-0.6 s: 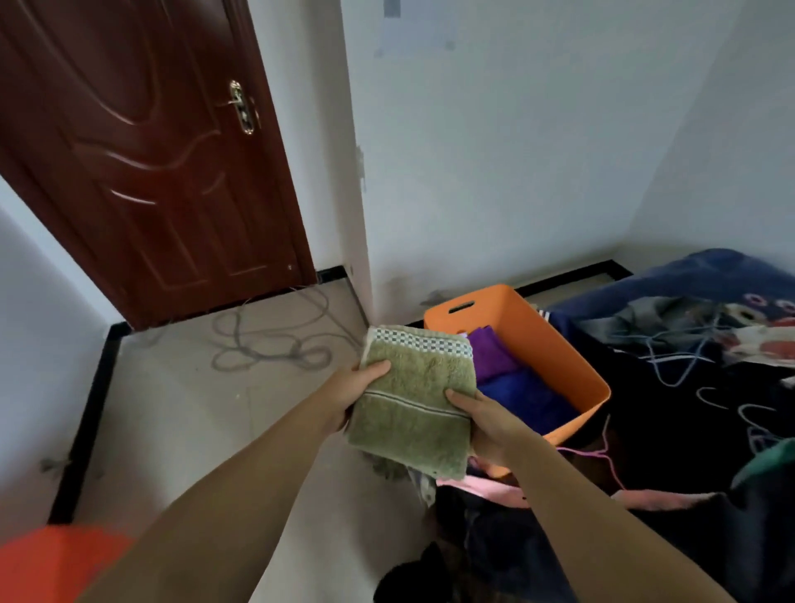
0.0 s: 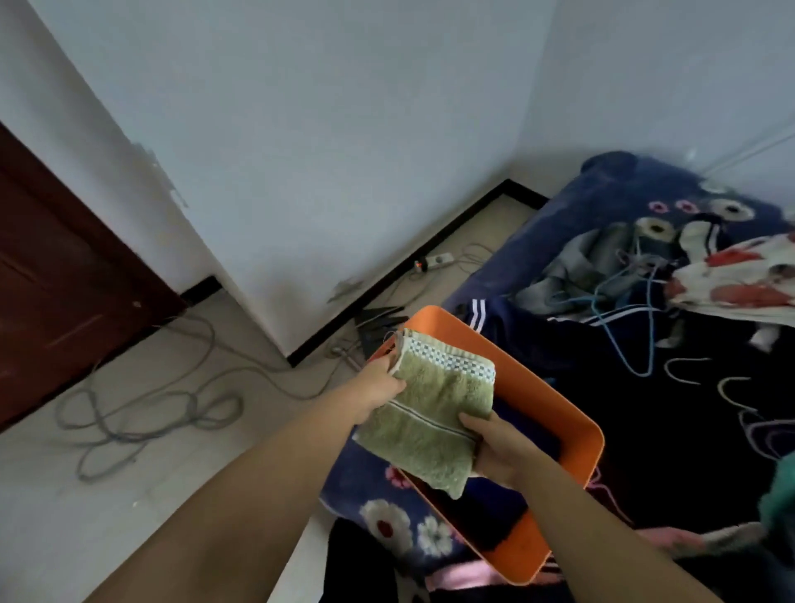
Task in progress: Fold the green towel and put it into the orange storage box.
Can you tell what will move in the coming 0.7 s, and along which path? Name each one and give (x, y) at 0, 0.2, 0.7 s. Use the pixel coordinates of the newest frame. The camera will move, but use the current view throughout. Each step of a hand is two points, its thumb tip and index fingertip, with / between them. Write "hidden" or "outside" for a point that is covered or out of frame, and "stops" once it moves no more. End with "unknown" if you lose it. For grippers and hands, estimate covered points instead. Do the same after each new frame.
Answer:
folded green towel: (429, 412) (430, 392) (427, 404)
left hand: (407, 378)/(404, 353) (413, 356)/(414, 340) (404, 374)/(405, 358)

